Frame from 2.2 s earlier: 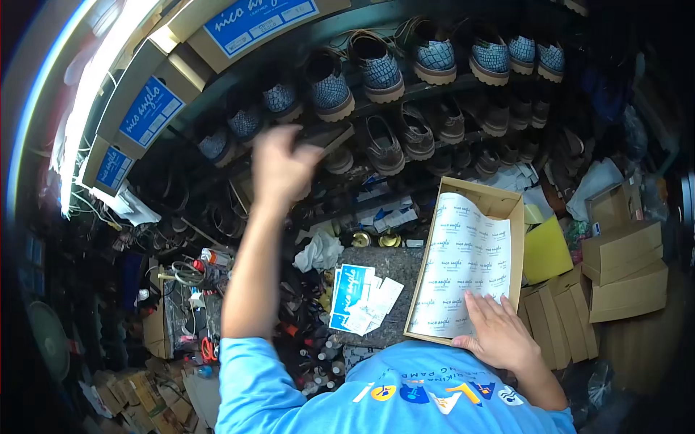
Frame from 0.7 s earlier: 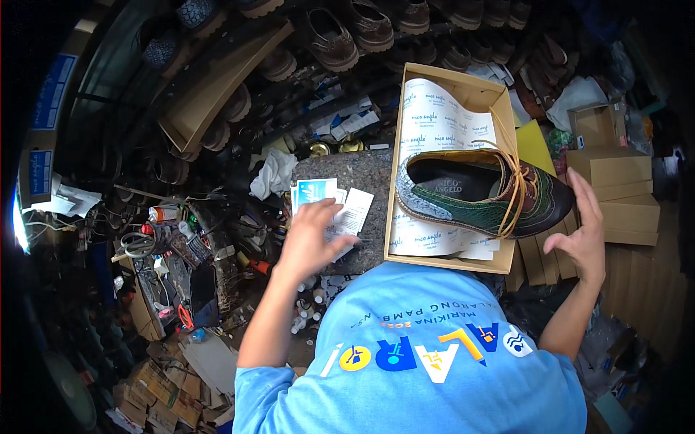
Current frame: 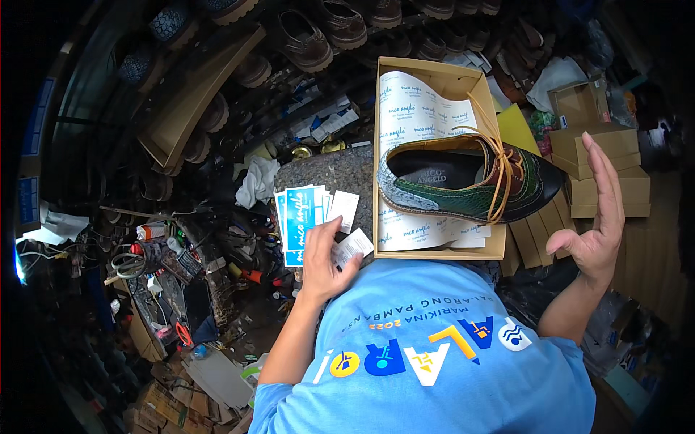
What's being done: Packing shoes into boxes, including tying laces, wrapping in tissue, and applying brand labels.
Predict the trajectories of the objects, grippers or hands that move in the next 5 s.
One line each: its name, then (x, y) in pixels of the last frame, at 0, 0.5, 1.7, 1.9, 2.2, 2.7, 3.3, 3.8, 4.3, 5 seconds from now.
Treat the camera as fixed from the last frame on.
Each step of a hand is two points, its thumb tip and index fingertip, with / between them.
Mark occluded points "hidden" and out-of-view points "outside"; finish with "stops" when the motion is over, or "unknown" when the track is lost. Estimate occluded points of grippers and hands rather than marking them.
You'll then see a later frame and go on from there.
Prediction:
blue and black brand hang tag: (343, 209) (339, 209) (487, 306) (509, 292) (480, 291) hidden hidden hidden hidden hidden
left hand: (355, 258)/(344, 221) (337, 214)/(335, 213) (437, 326)/(452, 287) (405, 313)/(413, 300) (449, 298)/(444, 290) (434, 263)/(427, 264) (459, 168)/(470, 157) (447, 172)/(458, 164) (460, 180)/(464, 166) (463, 178)/(464, 165)
right hand: (540, 259)/(588, 147) (497, 296)/(532, 181) (469, 313)/(482, 297) (496, 299)/(507, 281) (450, 321)/(442, 264) (445, 265)/(444, 255) (489, 194)/(490, 188) (502, 178)/(509, 183) (496, 181)/(508, 187) (489, 179)/(501, 182)

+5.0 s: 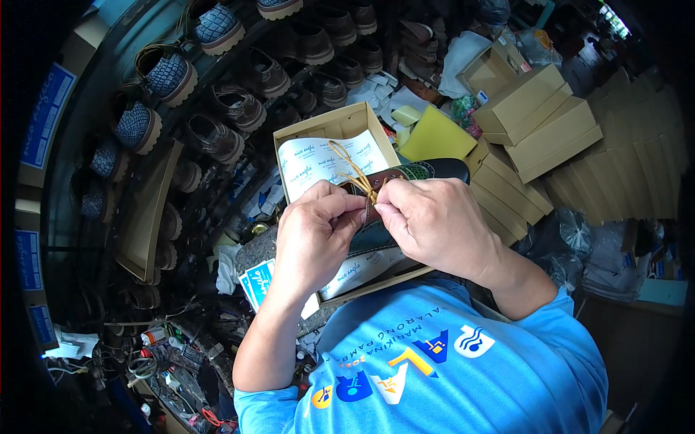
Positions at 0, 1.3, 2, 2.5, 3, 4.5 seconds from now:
green brogue shoe with orange laces: (382, 193) (382, 193) (382, 193) (382, 193) (382, 193) (310, 200)
left hand: (364, 216)/(362, 204) (368, 239)/(376, 232) (361, 239)/(346, 219) (361, 239)/(347, 230) (363, 240)/(345, 250) (384, 322)/(309, 246)
right hand: (382, 209)/(397, 206) (393, 241)/(388, 223) (385, 233)/(377, 218) (386, 232)/(384, 220) (386, 240)/(386, 233) (382, 301)/(345, 227)

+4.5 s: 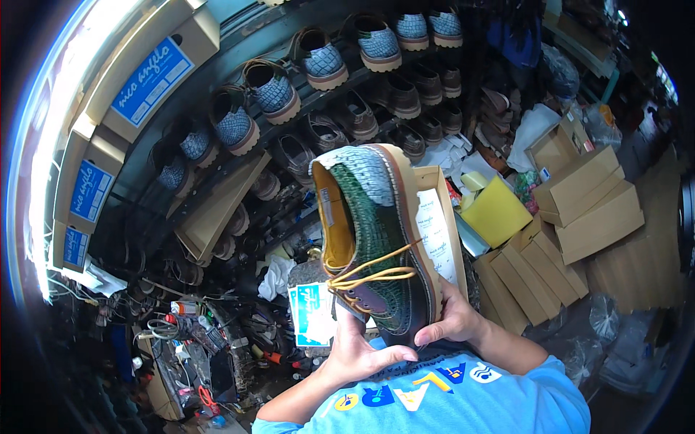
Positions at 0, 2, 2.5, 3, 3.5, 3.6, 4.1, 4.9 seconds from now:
green brogue shoe with orange laces: (377, 244) (392, 281) (397, 281) stops
left hand: (411, 359)/(367, 282) (296, 281)/(290, 272) (296, 284)/(292, 273) (289, 280)/(287, 273) (218, 328)/(203, 329) (223, 329)/(206, 330) (214, 322)/(211, 321) (210, 315)/(203, 312)
right hand: (414, 342)/(401, 275) (465, 282)/(417, 283) (469, 279)/(420, 280) (470, 282)/(422, 289) (467, 276)/(410, 293) (465, 276)/(410, 290) (472, 275)/(419, 285) (470, 282)/(425, 286)

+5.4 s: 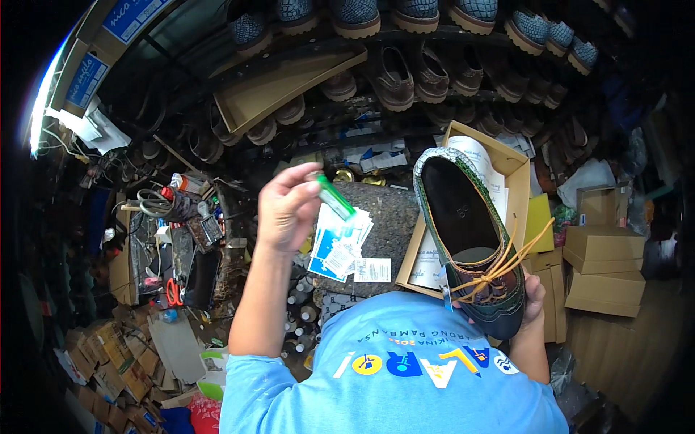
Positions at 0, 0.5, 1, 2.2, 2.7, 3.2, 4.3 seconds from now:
green lighter: (335, 199) (398, 159) (400, 164) (410, 172) (409, 175) (409, 175) (400, 197)
left hand: (311, 184)/(313, 163) (380, 140)/(403, 131) (383, 134)/(405, 152) (395, 151)/(407, 160) (397, 155)/(407, 165) (400, 156)/(408, 164) (420, 217)/(408, 153)

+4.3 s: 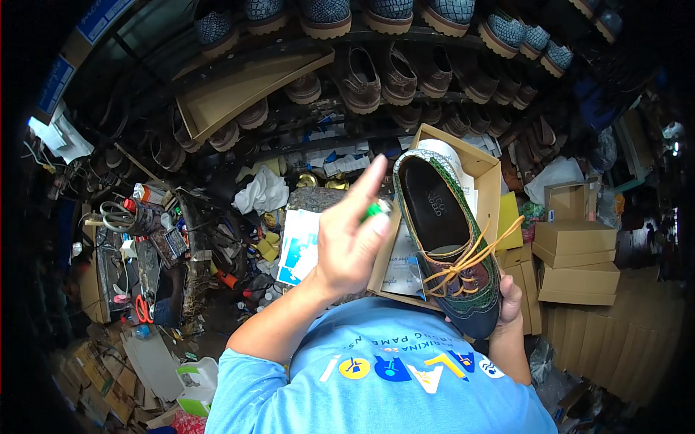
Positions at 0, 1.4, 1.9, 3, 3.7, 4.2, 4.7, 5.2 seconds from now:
green brogue shoe with orange laces: (446, 241) (469, 240) (466, 235) (453, 210) (449, 222) stops
cardboard shoebox lid: (248, 88) (248, 88) (248, 88) (248, 88) (248, 88) (248, 88) (248, 88) (318, 96)
green lighter: (377, 209) (407, 222) (181, 201) hidden hidden hidden hidden hidden
left hand: (394, 225)/(379, 158) (424, 239)/(402, 161) (184, 202)/(177, 194) (467, 311)/(451, 238) (459, 251)/(455, 263) (440, 217)/(462, 212) (275, 105)/(271, 69) (227, 153)/(241, 93)
right hand: (508, 278)/(464, 254) (522, 272)/(462, 257) (521, 268)/(459, 255) (505, 314)/(487, 237) (480, 224)/(491, 207) (474, 224)/(477, 203) (474, 225)/(481, 201) (476, 233)/(483, 205)

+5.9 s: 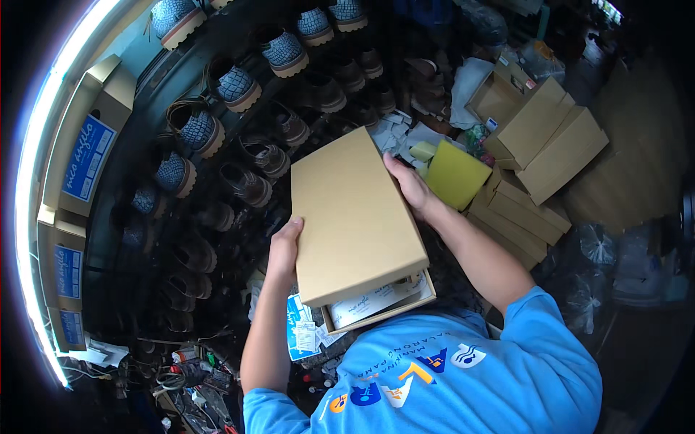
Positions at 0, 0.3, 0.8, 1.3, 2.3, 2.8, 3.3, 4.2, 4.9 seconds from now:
cardboard shoebox lined with tissue: (371, 288) (367, 258) (377, 256) (176, 371) (122, 286) (129, 285) stops
cardboard shoebox lid: (354, 215) (363, 246) (354, 242) (137, 390) (104, 283) (115, 284) stops
plain closed cardboard shoebox: (530, 123) (530, 123) (530, 123) (530, 123) (530, 123) (530, 123) (530, 123) (521, 101) (378, 233)
left hand: (297, 219)/(310, 216) (313, 259)/(309, 248) (313, 254)/(313, 236) (143, 393)/(145, 366) (98, 311)/(102, 296) (148, 289)/(140, 281) (309, 274)/(298, 263) (331, 293)/(315, 271) (333, 246)/(343, 242)
right hand: (386, 153)/(367, 170) (400, 217)/(400, 201) (407, 198)/(382, 211) (155, 359)/(145, 311) (200, 333)/(187, 284) (321, 275)/(328, 243) (376, 208)/(385, 184) (511, 124)/(523, 126) (437, 194)/(434, 182)

